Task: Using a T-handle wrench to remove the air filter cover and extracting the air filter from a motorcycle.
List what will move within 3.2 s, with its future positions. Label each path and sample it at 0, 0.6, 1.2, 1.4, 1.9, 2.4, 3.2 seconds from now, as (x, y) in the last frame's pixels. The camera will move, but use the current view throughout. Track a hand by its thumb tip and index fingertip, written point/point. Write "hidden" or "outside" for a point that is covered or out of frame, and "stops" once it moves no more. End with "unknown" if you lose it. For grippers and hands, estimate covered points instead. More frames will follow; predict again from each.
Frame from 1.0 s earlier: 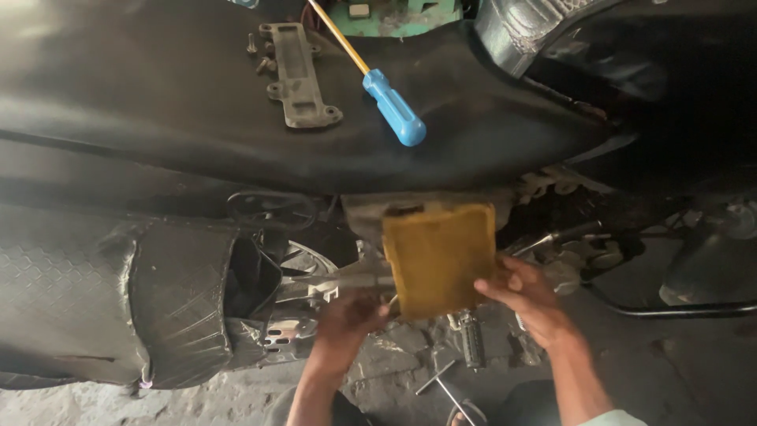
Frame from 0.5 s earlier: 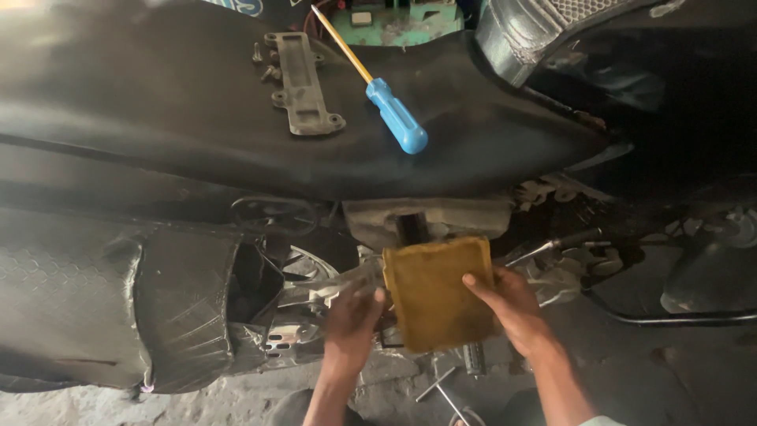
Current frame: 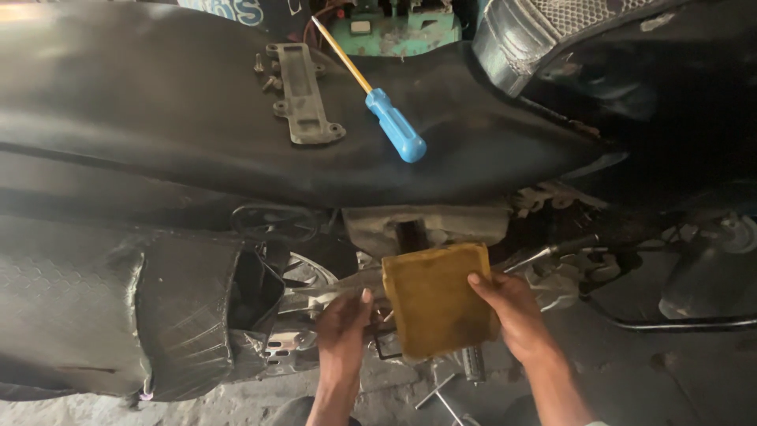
yellow foam air filter: (439, 301) (435, 289) (443, 294) (454, 291) (478, 301) (495, 287) (477, 281)
black wire filter frame: (383, 322) (373, 307) (366, 308) (356, 303) (348, 311) (337, 324) (326, 312)
left hand: (366, 296)/(370, 293) (360, 292)/(357, 283) (331, 287)/(332, 281) (311, 291)/(320, 287) (297, 292)/(310, 315) (294, 302)/(310, 321) (299, 293)/(303, 305)
right hand: (474, 280)/(462, 279) (471, 278)/(462, 269) (466, 312)/(468, 290) (477, 310)/(480, 286) (501, 311)/(496, 283) (534, 286)/(527, 257) (510, 281)/(503, 265)

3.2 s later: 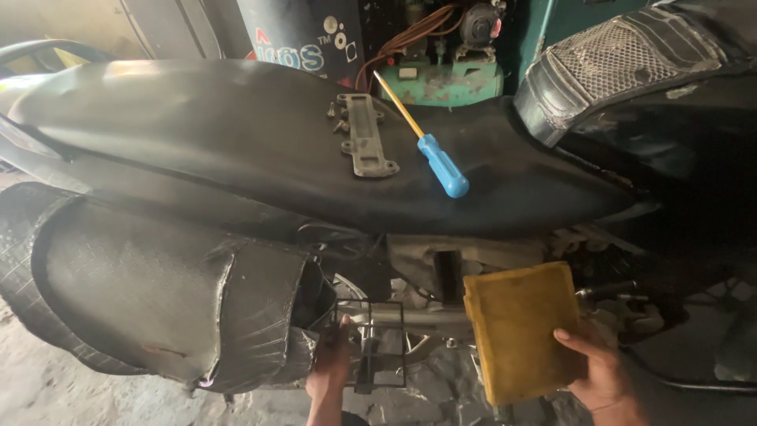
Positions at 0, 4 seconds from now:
yellow foam air filter: (524, 331) (448, 363)
left hand: (344, 321)/(344, 333) (443, 358)/(424, 342)

